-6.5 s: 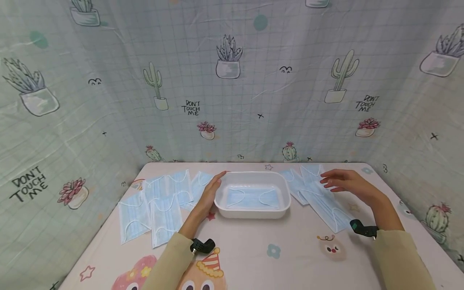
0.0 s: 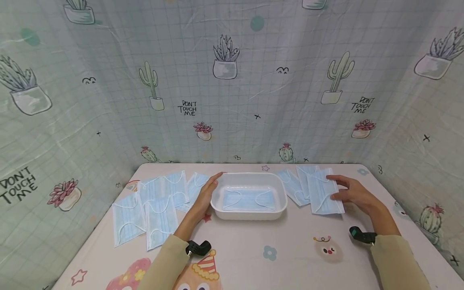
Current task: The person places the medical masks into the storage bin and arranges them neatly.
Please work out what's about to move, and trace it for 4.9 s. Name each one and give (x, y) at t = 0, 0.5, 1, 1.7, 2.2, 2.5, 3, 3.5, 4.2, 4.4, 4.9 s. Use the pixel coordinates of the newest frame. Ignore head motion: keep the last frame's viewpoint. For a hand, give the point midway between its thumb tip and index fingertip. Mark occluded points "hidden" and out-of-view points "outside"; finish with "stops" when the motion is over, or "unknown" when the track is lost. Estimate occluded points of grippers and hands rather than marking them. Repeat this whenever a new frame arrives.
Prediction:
light blue medical mask: (325, 192) (325, 185) (322, 181) (321, 178) (320, 177) (319, 177) (316, 177) (314, 178) (307, 178) (303, 178) (289, 177)
right hand: (327, 187) (327, 180) (326, 176) (326, 173) (324, 172) (322, 171) (319, 170) (318, 171) (310, 172) (306, 173) (289, 171)

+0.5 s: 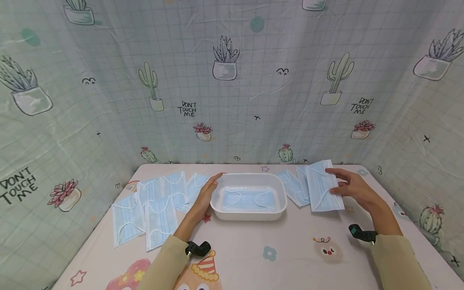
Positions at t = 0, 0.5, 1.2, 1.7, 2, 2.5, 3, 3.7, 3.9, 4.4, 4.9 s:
light blue medical mask: (324, 186) (322, 182) (321, 178) (320, 178) (319, 178) (315, 177) (313, 179) (306, 179) (302, 179) (288, 178) (273, 178)
right hand: (327, 181) (326, 177) (325, 173) (324, 172) (322, 172) (318, 171) (317, 172) (309, 173) (305, 174) (288, 172) (273, 170)

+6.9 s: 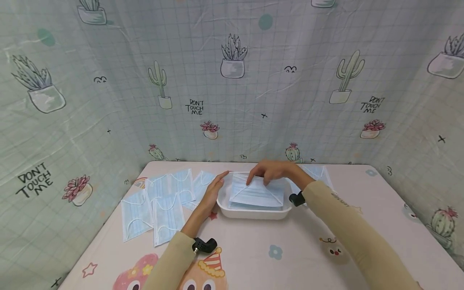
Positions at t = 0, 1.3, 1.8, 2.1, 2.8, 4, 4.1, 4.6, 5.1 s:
light blue medical mask: (257, 190) (255, 196) stops
right hand: (256, 185) (252, 188) (252, 187) (251, 188) (251, 186) (296, 178) (300, 176) (316, 173) (330, 177)

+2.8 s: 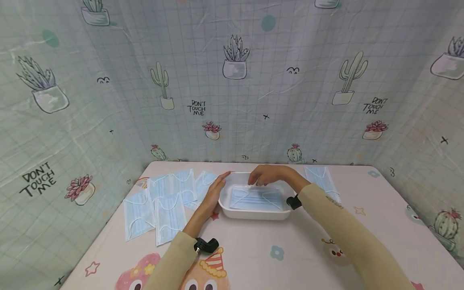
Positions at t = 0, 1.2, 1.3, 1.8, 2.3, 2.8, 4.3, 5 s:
right hand: (253, 186) (298, 178) (302, 177) (318, 174) (332, 178) (333, 186) (337, 191) (337, 191)

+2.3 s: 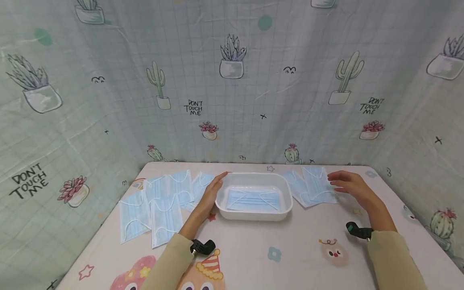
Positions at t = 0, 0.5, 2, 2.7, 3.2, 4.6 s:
right hand: (329, 179) (330, 186) (334, 191) (335, 191) (335, 191) (331, 187)

